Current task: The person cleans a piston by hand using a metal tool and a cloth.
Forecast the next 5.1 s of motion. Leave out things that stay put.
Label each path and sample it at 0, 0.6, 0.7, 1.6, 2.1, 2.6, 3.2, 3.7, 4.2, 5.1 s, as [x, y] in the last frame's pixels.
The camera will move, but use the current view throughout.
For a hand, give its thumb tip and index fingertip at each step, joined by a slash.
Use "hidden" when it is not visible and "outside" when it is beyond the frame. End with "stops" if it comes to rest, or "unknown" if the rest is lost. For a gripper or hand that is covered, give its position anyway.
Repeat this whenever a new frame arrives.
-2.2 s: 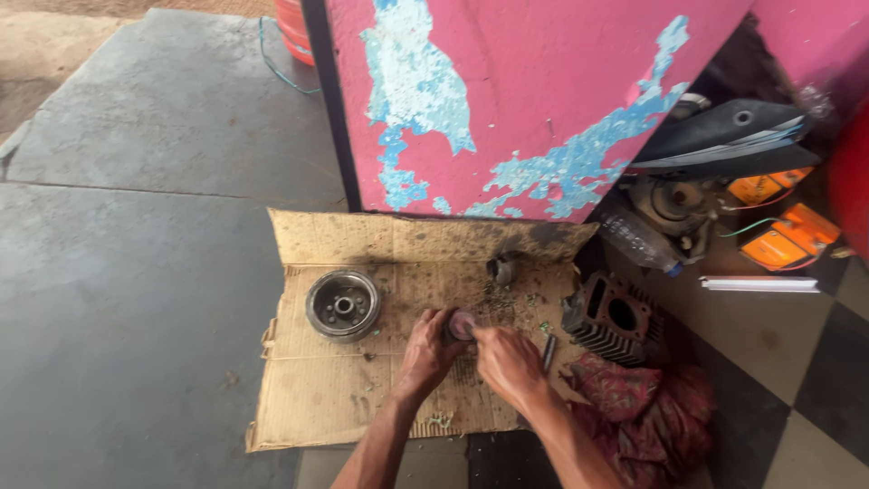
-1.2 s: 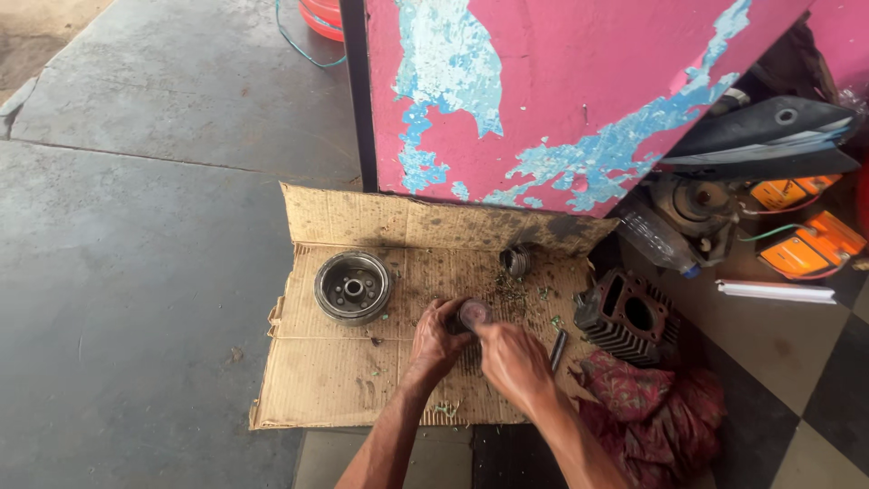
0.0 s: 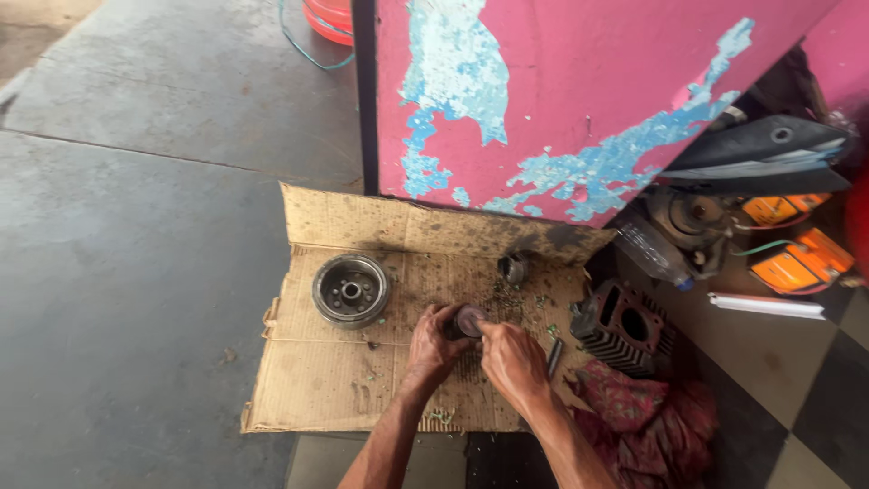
flat metal blade: hidden hidden hidden [484, 309] [485, 314] [528, 336] [510, 276] [509, 275] [494, 273] [495, 269]
right hand: [487, 335]/[484, 323] [499, 331]/[495, 319] [492, 324]/[486, 310] [498, 315]/[487, 305] [502, 323]/[479, 308] [513, 307]/[505, 290] [484, 288]/[484, 297] [482, 291]/[479, 294] [472, 289]/[473, 289] [469, 300]/[476, 293]

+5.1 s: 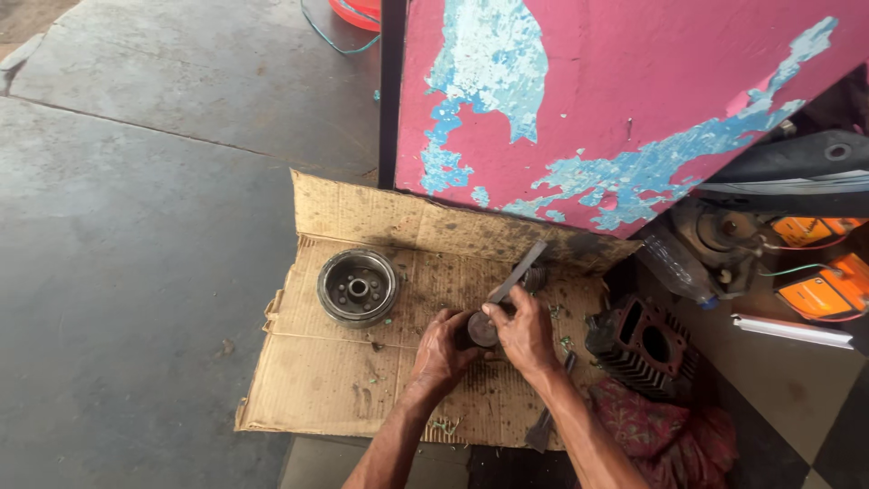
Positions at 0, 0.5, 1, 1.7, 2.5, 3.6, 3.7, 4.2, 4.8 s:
flat metal blade: [516, 274] [511, 270] [506, 268] [518, 269] [502, 271] [526, 284] [567, 297] [550, 273] [537, 277]
left hand: [485, 355]/[472, 312] [484, 350]/[473, 311] [485, 353]/[475, 316] [487, 355]/[473, 314] [485, 354]/[475, 315] [487, 348]/[473, 310] [491, 352]/[474, 313] [504, 358]/[483, 307] [498, 355]/[481, 305]
right hand: [487, 306]/[495, 299] [480, 301]/[487, 301] [479, 302]/[484, 299] [489, 301]/[490, 298] [482, 309]/[485, 304] [501, 325]/[500, 322] [536, 315]/[539, 317] [513, 309]/[512, 306] [510, 309]/[525, 287]

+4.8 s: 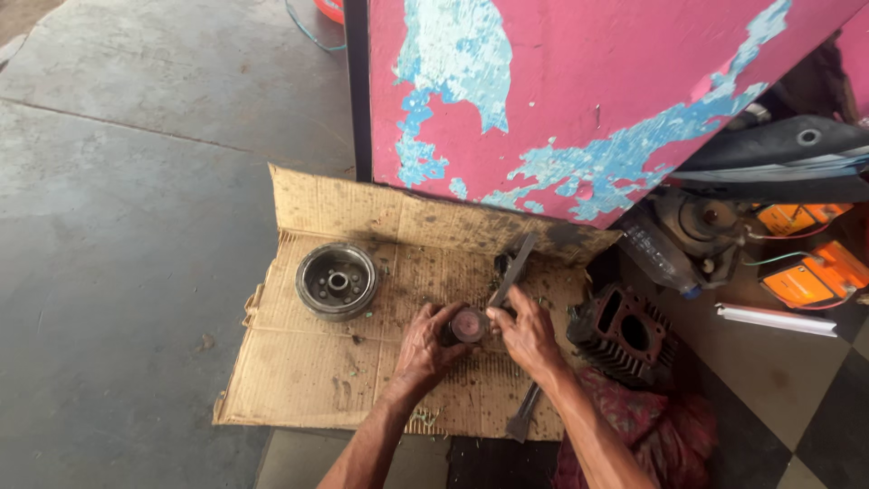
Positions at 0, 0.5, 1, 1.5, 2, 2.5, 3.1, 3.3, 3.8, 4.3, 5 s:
metal piston: [467, 325] [469, 326] [468, 327] [467, 325] [460, 318] [422, 316] [417, 323] stops
flat metal blade: [512, 273] [502, 273] [519, 274] [517, 272] [551, 318] [544, 372] stops
dark red cloth: [646, 431] [646, 431] [646, 431] [646, 431] [646, 431] [646, 431] [622, 442] [548, 390] [533, 346] [486, 331] [481, 319]
left hand: [476, 351]/[460, 302] [481, 354]/[463, 307] [480, 357]/[464, 308] [476, 357]/[463, 311] [479, 342]/[456, 299] [435, 341]/[413, 283] [359, 320]/[438, 312] [479, 356]/[516, 366] [508, 369]/[549, 375] [458, 328]/[524, 319] [445, 313]/[502, 310]
right hand: [490, 307]/[506, 284] [488, 310]/[503, 286] [492, 312]/[496, 312] [493, 308]/[498, 308] [507, 344]/[508, 340] [538, 400]/[550, 392] [656, 437]/[664, 422] [565, 410]/[568, 402] [546, 313]/[538, 315] [514, 272]/[505, 290] [478, 272]/[478, 279]

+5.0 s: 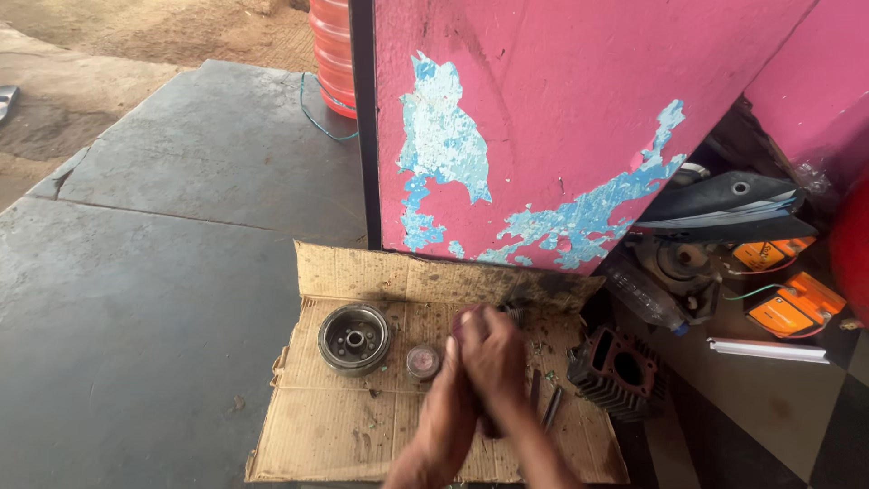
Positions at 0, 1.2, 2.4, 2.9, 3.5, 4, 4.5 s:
metal piston: [424, 363] [424, 363] hidden hidden hidden [433, 339] [456, 350]
dark red cloth: [475, 356] [447, 366] [438, 347] [420, 362] [431, 322] [489, 341] [478, 344]
left hand: [441, 349]/[493, 347] [433, 396]/[478, 399] [404, 366]/[448, 370] [391, 312]/[433, 328] [400, 314]/[431, 316] [411, 312]/[439, 306] [439, 342]/[443, 320]
right hand: [470, 314]/[472, 321] [426, 333]/[442, 312] [419, 327]/[440, 291] [417, 327]/[422, 310] [428, 304]/[428, 288] [506, 287]/[502, 282] [463, 295]/[447, 294]

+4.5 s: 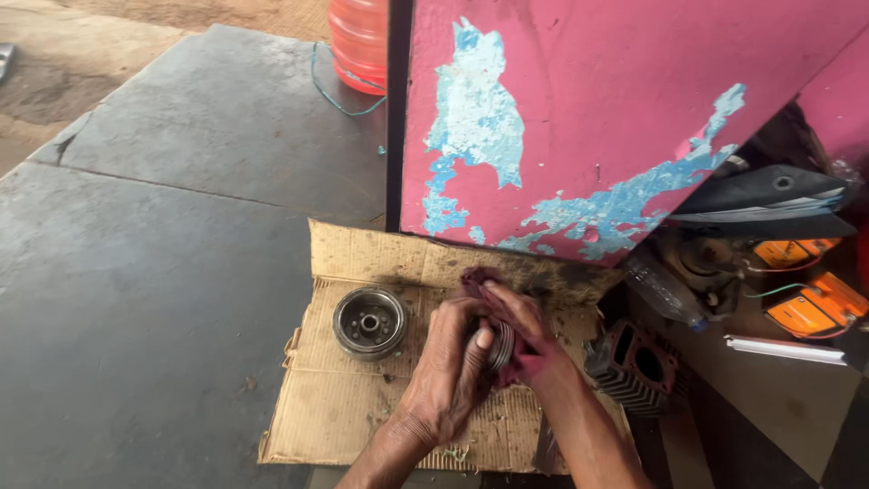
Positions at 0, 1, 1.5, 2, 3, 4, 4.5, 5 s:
metal piston: [494, 345] [471, 354] [477, 339] [459, 324] [476, 335] [471, 337] [469, 339] [502, 310]
dark red cloth: [513, 340] [476, 332] [474, 324] [597, 344] [560, 331] [561, 425] [612, 437] [612, 437]
left hand: [481, 337]/[483, 313] [461, 318]/[487, 333] [449, 310]/[476, 332] [429, 302]/[467, 332] [451, 301]/[504, 333] [449, 289]/[497, 335] [438, 296]/[494, 334] [503, 309]/[508, 300]
right hand: [501, 286]/[482, 285] [466, 335]/[471, 292] [473, 322]/[470, 294] [648, 305]/[616, 293] [612, 284]/[579, 272] [592, 404]/[584, 381] [488, 373]/[505, 320] [489, 331]/[517, 280]

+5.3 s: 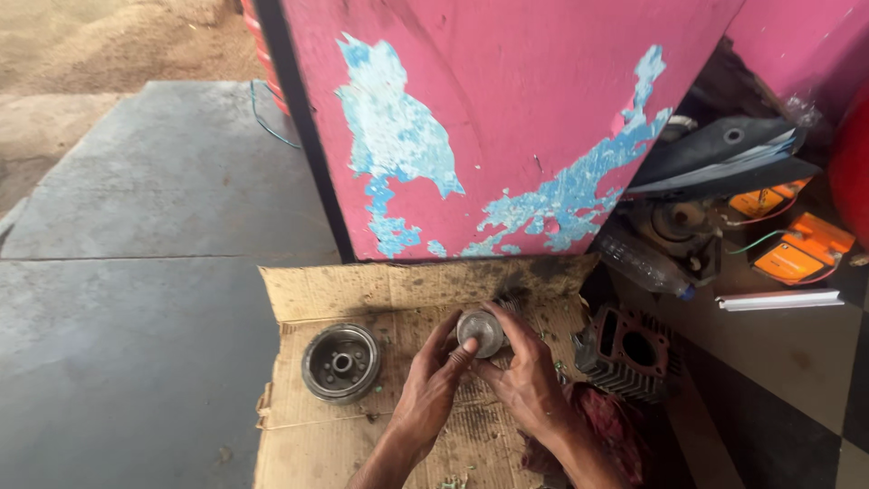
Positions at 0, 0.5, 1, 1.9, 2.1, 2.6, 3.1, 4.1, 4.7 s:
right hand: [467, 362]/[481, 300] [479, 359]/[490, 306] [479, 359]/[491, 313] [485, 347]/[486, 309] [488, 341]/[484, 313] [486, 352]/[485, 320] [481, 352]/[482, 319] [475, 360]/[484, 308] [477, 360]/[481, 314]

